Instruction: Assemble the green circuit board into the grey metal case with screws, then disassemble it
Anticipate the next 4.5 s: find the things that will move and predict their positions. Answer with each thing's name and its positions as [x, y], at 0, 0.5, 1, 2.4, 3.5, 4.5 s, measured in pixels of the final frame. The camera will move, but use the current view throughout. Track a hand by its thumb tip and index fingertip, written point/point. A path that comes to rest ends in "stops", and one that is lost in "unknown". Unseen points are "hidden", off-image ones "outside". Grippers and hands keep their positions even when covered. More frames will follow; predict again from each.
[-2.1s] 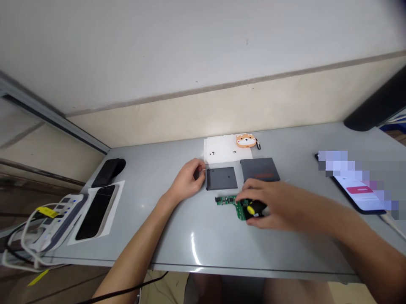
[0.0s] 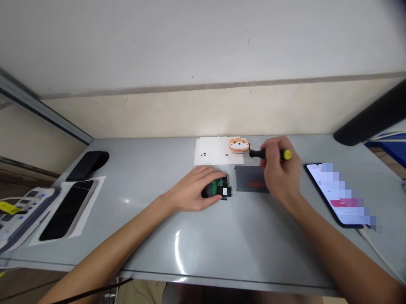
black and yellow screwdriver: [261, 154] [248, 157] [252, 155] [258, 152] [254, 161] [251, 164]
small black screw: [226, 155] [226, 155] [227, 155] [228, 155] [216, 171] [218, 173]
left hand: [221, 196]/[229, 180] [223, 196]/[230, 180] [224, 197]/[228, 179] [224, 197]/[228, 179] [213, 177]/[216, 173] [215, 177]/[215, 179]
right hand: [269, 142]/[263, 154] [247, 146]/[247, 154] [252, 141]/[251, 153] [265, 135]/[258, 151] [261, 142]/[254, 157] [257, 143]/[251, 160]

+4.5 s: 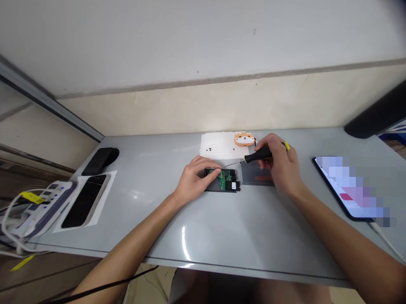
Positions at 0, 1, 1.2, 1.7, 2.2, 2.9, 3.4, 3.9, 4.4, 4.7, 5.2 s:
black and yellow screwdriver: [257, 156] [251, 161] [250, 162] [249, 164] [247, 165] [242, 164] [241, 162] [235, 162] [241, 163] [249, 161] [249, 160]
left hand: [221, 169]/[221, 172] [229, 189]/[234, 173] stops
right hand: [263, 135]/[257, 152] [249, 148]/[252, 154] [245, 151]/[250, 156] [245, 154]/[249, 159] [245, 154]/[248, 160] [236, 154]/[243, 160] [232, 151]/[243, 156] [223, 158]/[232, 164] [239, 149]/[244, 157] [248, 142]/[251, 151] [247, 142]/[251, 152]

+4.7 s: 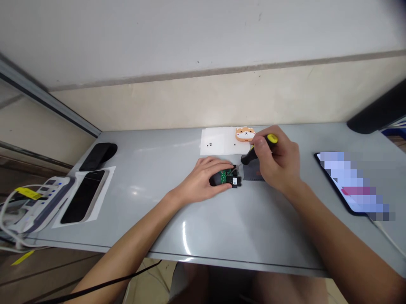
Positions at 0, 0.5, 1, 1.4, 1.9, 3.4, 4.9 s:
black and yellow screwdriver: [252, 155] [252, 155] [247, 157] [236, 159] [238, 165] [263, 149] [265, 148]
left hand: [231, 185]/[235, 170] [231, 185]/[236, 170] [211, 170]/[225, 162] [205, 159]/[214, 159] [211, 163]/[218, 163] [228, 185]/[234, 166] [227, 183]/[232, 169]
right hand: [251, 136]/[254, 146] [250, 136]/[254, 147] [244, 142]/[248, 150] [233, 151]/[234, 156] [231, 154]/[236, 161] [283, 125]/[270, 141] [283, 122]/[274, 139]

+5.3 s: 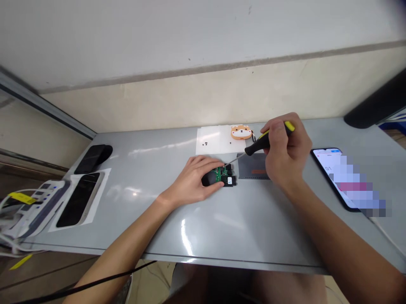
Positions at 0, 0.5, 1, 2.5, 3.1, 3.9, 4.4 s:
black and yellow screwdriver: [256, 147] [256, 146] [255, 148] [242, 154] stops
left hand: [223, 183]/[226, 168] [223, 182]/[227, 167] [221, 174]/[223, 170] [223, 183]/[227, 170] [223, 182]/[227, 171] [223, 182]/[224, 174] [223, 184]/[223, 176]
right hand: [273, 118]/[265, 137] [273, 119]/[265, 138] [268, 121]/[261, 140] [240, 137]/[246, 148] [239, 137]/[245, 148] [235, 139]/[242, 148] [235, 143]/[238, 154]

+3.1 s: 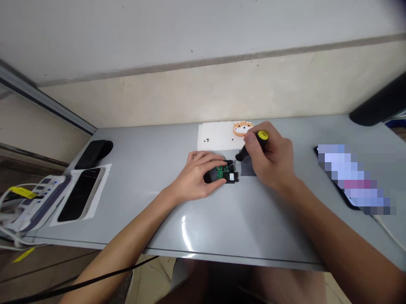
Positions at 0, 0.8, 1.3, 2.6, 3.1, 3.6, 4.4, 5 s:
black and yellow screwdriver: [245, 151] [243, 150] [243, 151] [245, 147] [243, 147] [246, 149] [250, 144] [243, 148]
right hand: [243, 132]/[249, 144] [238, 134]/[245, 144] [238, 138]/[241, 149] [251, 122]/[247, 137] [254, 122]/[242, 136] [253, 121]/[246, 132] [265, 110]/[244, 133] [257, 116]/[241, 133]

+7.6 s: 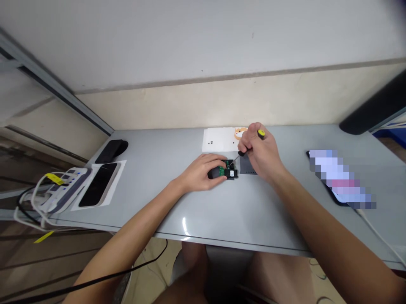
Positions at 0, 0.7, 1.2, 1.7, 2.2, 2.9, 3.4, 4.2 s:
black and yellow screwdriver: [245, 149] [238, 143] [256, 132] [260, 131] [247, 135] [239, 139] [235, 143] [223, 142]
small black screw: [233, 142] [233, 142] [233, 142] [233, 143] [215, 150] [213, 154] [212, 160] [209, 163]
left hand: [226, 177]/[226, 172] [227, 177]/[226, 172] [227, 177]/[228, 172] [208, 156]/[212, 157] [210, 154]/[211, 152] [212, 156]/[212, 157] [208, 156]/[210, 162] [210, 158]/[212, 165]
right hand: [251, 119]/[250, 137] [248, 117]/[234, 134] [268, 114]/[263, 128] [269, 116]/[265, 129] [257, 115]/[249, 130] [244, 123]/[241, 134] [236, 129]/[237, 138] [219, 130]/[224, 139]

